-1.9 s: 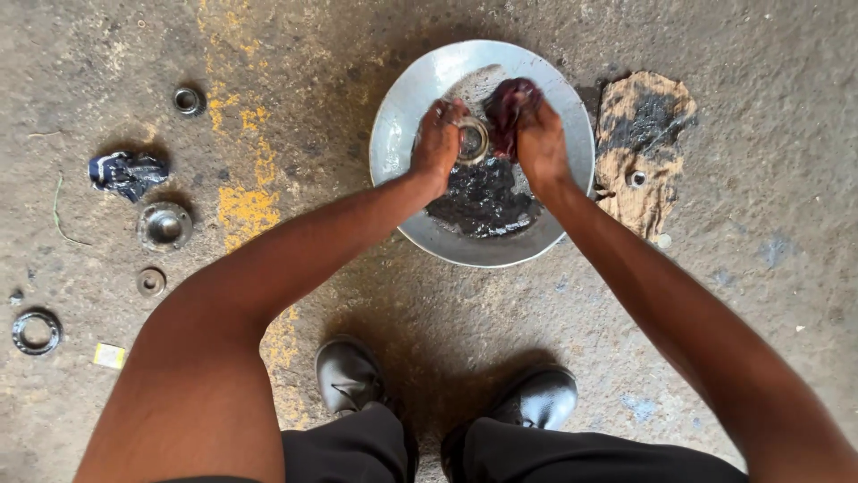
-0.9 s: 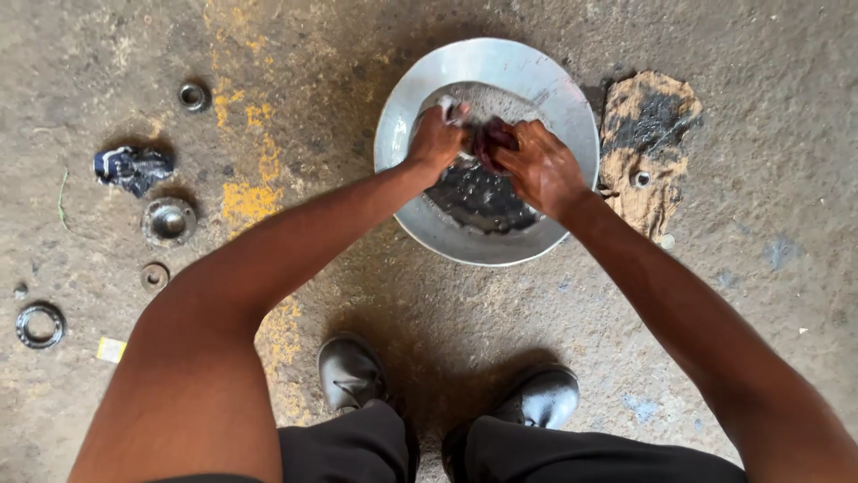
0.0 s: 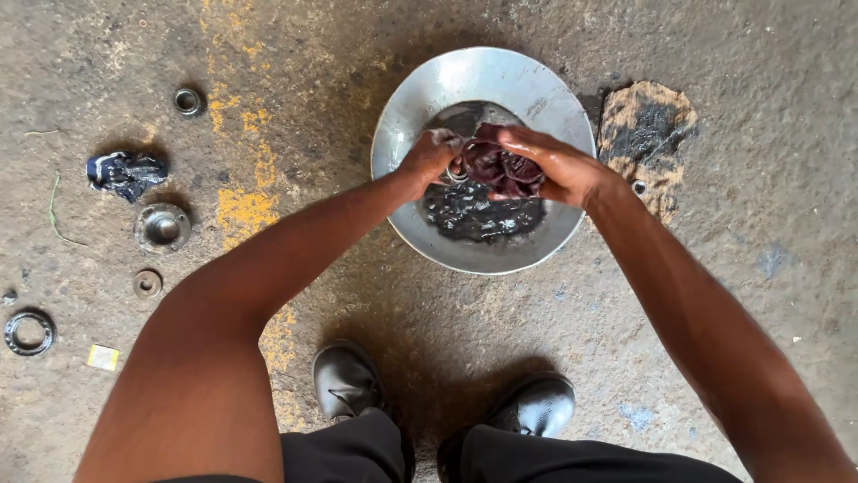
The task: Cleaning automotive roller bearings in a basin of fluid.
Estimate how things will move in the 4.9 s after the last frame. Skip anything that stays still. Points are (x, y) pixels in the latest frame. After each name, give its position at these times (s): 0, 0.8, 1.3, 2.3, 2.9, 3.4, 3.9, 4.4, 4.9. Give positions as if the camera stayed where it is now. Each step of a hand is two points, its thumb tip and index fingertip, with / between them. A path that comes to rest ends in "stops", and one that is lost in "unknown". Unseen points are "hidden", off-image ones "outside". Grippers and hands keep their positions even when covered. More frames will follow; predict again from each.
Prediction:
steel tapered roller bearing: (456, 162) (482, 166) (467, 160) (473, 167) (486, 162) (489, 143) (493, 139) (470, 128) (483, 131)
wet maroon cleaning rag: (500, 162) (501, 127) (510, 174) (472, 132) (505, 125) (512, 113) (519, 109) (492, 124) (513, 100)
left hand: (464, 141)/(463, 143) (490, 149)/(490, 147) (478, 162)/(465, 121) (464, 153)/(459, 132) (472, 110)/(486, 124) (487, 86)/(490, 101) (484, 79)/(499, 94) (448, 75)/(470, 95) (456, 80)/(480, 105)
right hand: (498, 135)/(481, 135) (502, 124)/(498, 128) (507, 182)/(523, 135) (470, 129)/(461, 135) (517, 113)/(505, 116) (515, 110)/(504, 106) (510, 99)/(503, 94) (479, 135)/(487, 97) (502, 95)/(526, 86)

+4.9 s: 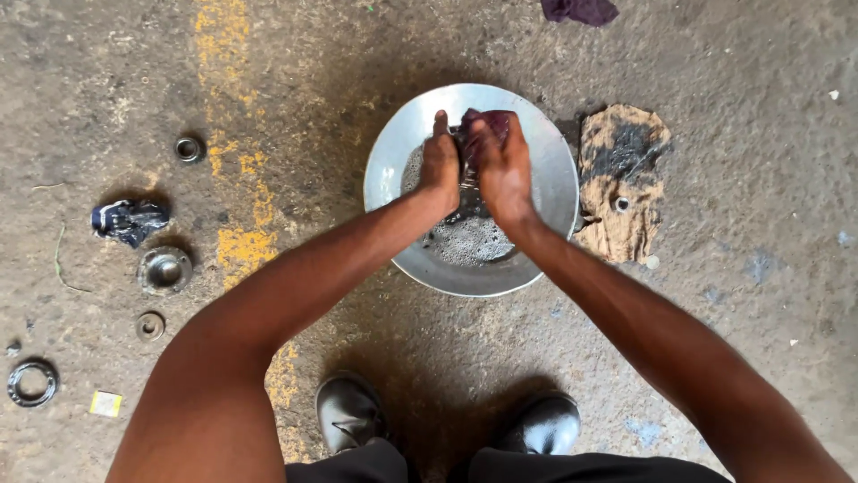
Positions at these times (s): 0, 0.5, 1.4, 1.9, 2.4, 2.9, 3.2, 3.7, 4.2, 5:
steel tapered roller bearing: (464, 158) (457, 157) (461, 165) (463, 169) (453, 159) (480, 168) (447, 177) (457, 174) (450, 179) (469, 158)
wet maroon cleaning rag: (487, 129) (495, 188) (460, 165) (486, 165) (495, 204) (486, 131) (504, 150) (510, 163) (514, 171) (476, 206)
left hand: (435, 114)/(460, 134) (454, 110)/(459, 132) (436, 109)/(451, 124) (449, 115)/(465, 140) (429, 111)/(445, 145) (469, 118)/(482, 144) (457, 138)/(445, 151) (474, 181)/(470, 162) (468, 171)/(458, 156) (396, 142)/(398, 121)
right hand: (476, 125)/(498, 116) (484, 226)/(476, 188) (459, 167)/(460, 149) (491, 150)/(489, 151) (487, 199)/(486, 191) (502, 131)/(496, 126) (513, 108)/(494, 119) (468, 167)/(454, 165) (502, 185)/(525, 155) (474, 151)/(476, 158)

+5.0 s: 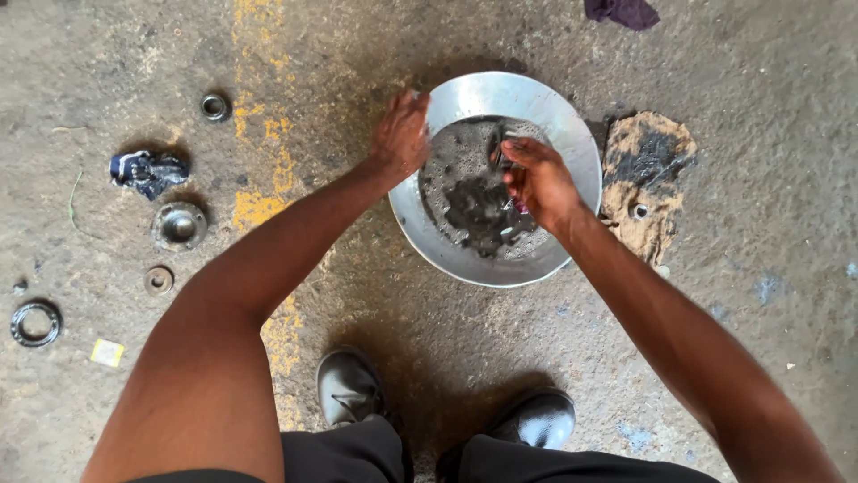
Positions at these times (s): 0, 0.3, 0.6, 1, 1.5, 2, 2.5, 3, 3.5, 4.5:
steel tapered roller bearing: (497, 149) (509, 149) (502, 140) (443, 234) (438, 229) (445, 208) (468, 223) (498, 163) (471, 165) (489, 166)
wet maroon cleaning rag: (520, 199) (520, 199) (520, 199) (520, 199) (520, 199) (520, 199) (520, 199) (520, 199) (521, 222) (544, 207)
left hand: (420, 126)/(425, 104) (403, 153)/(402, 125) (406, 158)/(405, 129) (400, 142)/(396, 113) (398, 142)/(400, 126) (402, 139)/(401, 124) (410, 145)/(408, 131) (498, 137)/(500, 145) (475, 143)/(475, 145) (485, 138)/(495, 143)
right hand: (505, 142)/(505, 150) (539, 135)/(526, 150) (520, 138)/(513, 144) (439, 250)/(443, 241) (438, 246)/(443, 243) (439, 228)/(447, 227) (464, 218)/(462, 221) (526, 147)/(512, 150) (509, 203)/(505, 190) (523, 188)/(522, 183)

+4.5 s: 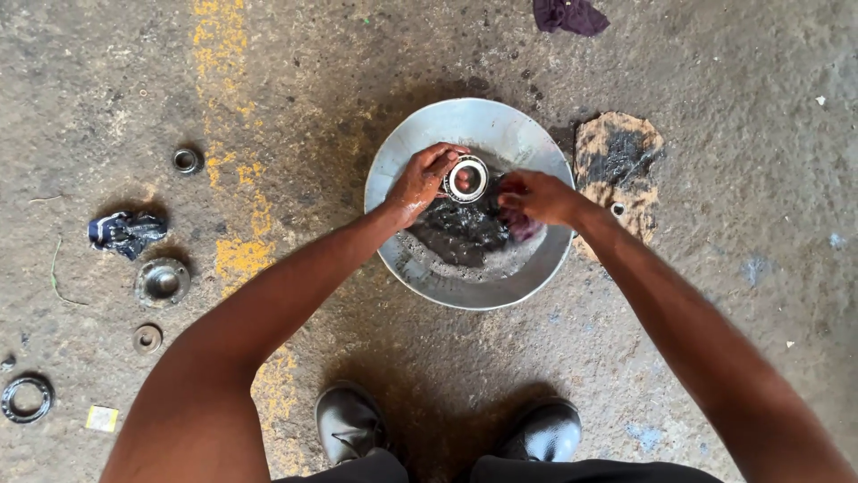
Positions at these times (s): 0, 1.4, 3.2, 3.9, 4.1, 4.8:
steel tapered roller bearing: (465, 178) (643, 143) (610, 167) (537, 175) (451, 155) (433, 202)
wet maroon cleaning rag: (519, 215) (484, 242) (484, 242) (484, 242) (484, 242) (437, 185)
left hand: (458, 152)/(469, 155) (567, 213)/(577, 187) (563, 219)/(567, 215) (528, 138)/(540, 155) (446, 124)/(457, 141) (438, 196)/(451, 203)
right hand: (501, 197)/(500, 192) (626, 152)/(642, 147) (599, 187)/(603, 180) (580, 175)/(563, 167) (480, 200)/(487, 175) (442, 191)/(438, 175)

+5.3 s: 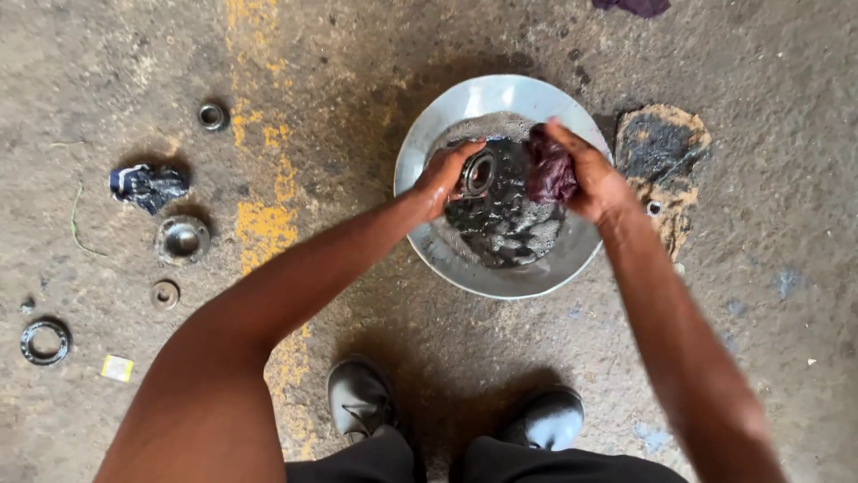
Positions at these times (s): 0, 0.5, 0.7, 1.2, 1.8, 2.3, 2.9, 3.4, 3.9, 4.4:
steel tapered roller bearing: (479, 173) (498, 191) (498, 189) (488, 178) (499, 185) (513, 178) (499, 159) (505, 153) (551, 176) (523, 151)
wet maroon cleaning rag: (548, 166) (535, 207) (548, 207) (530, 212) (511, 159) (518, 140) (532, 211) (542, 201) (539, 208) (539, 197)
left hand: (480, 139)/(491, 157) (508, 156)/(522, 170) (512, 155)/(522, 169) (508, 152)/(491, 160) (506, 160)/(511, 161) (513, 156)/(521, 159) (511, 168)/(511, 135) (503, 170)/(512, 125) (537, 193)/(561, 132) (524, 119)/(530, 129)
right hand: (557, 129)/(530, 136) (502, 159)/(490, 162) (515, 160)/(512, 166) (522, 232)/(528, 188) (516, 168)/(498, 162) (529, 147)/(522, 140) (532, 213)/(533, 208) (530, 207)/(524, 198) (552, 164)/(541, 152) (530, 199)/(526, 194)

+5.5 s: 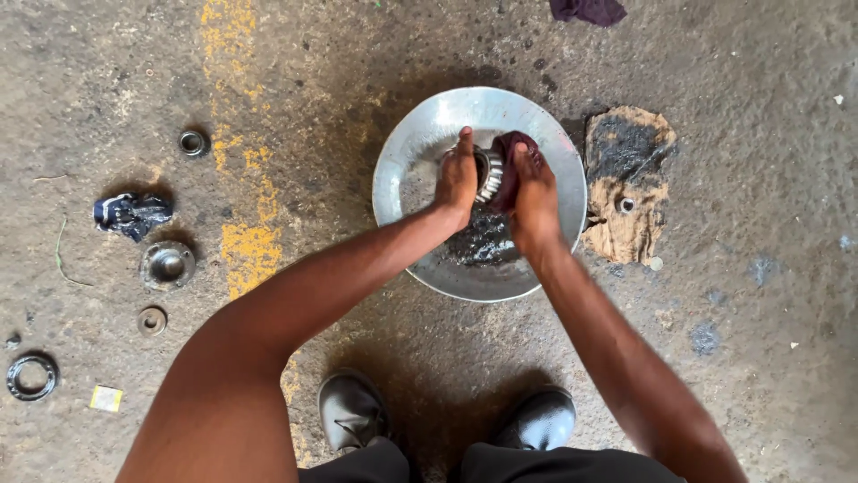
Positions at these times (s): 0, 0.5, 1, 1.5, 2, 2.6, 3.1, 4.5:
steel tapered roller bearing: (485, 176) (471, 172) (491, 170) (483, 173) (488, 172) (487, 169) (490, 174) (512, 146)
wet maroon cleaning rag: (511, 164) (511, 198) hidden hidden hidden (503, 219) stops
left hand: (467, 131)/(482, 164) (473, 129)/(466, 137) (494, 140)/(496, 141) (488, 142)/(485, 139) (487, 139)/(487, 131) (487, 131)/(491, 142) (500, 136)/(504, 139) (509, 171)/(494, 147)
right hand: (517, 152)/(500, 153) (505, 193)/(518, 179) (499, 174)/(496, 168) (492, 184)/(493, 172) (480, 184)/(498, 160) (517, 177)/(498, 179) (513, 161)/(497, 171) (539, 139)/(519, 132)

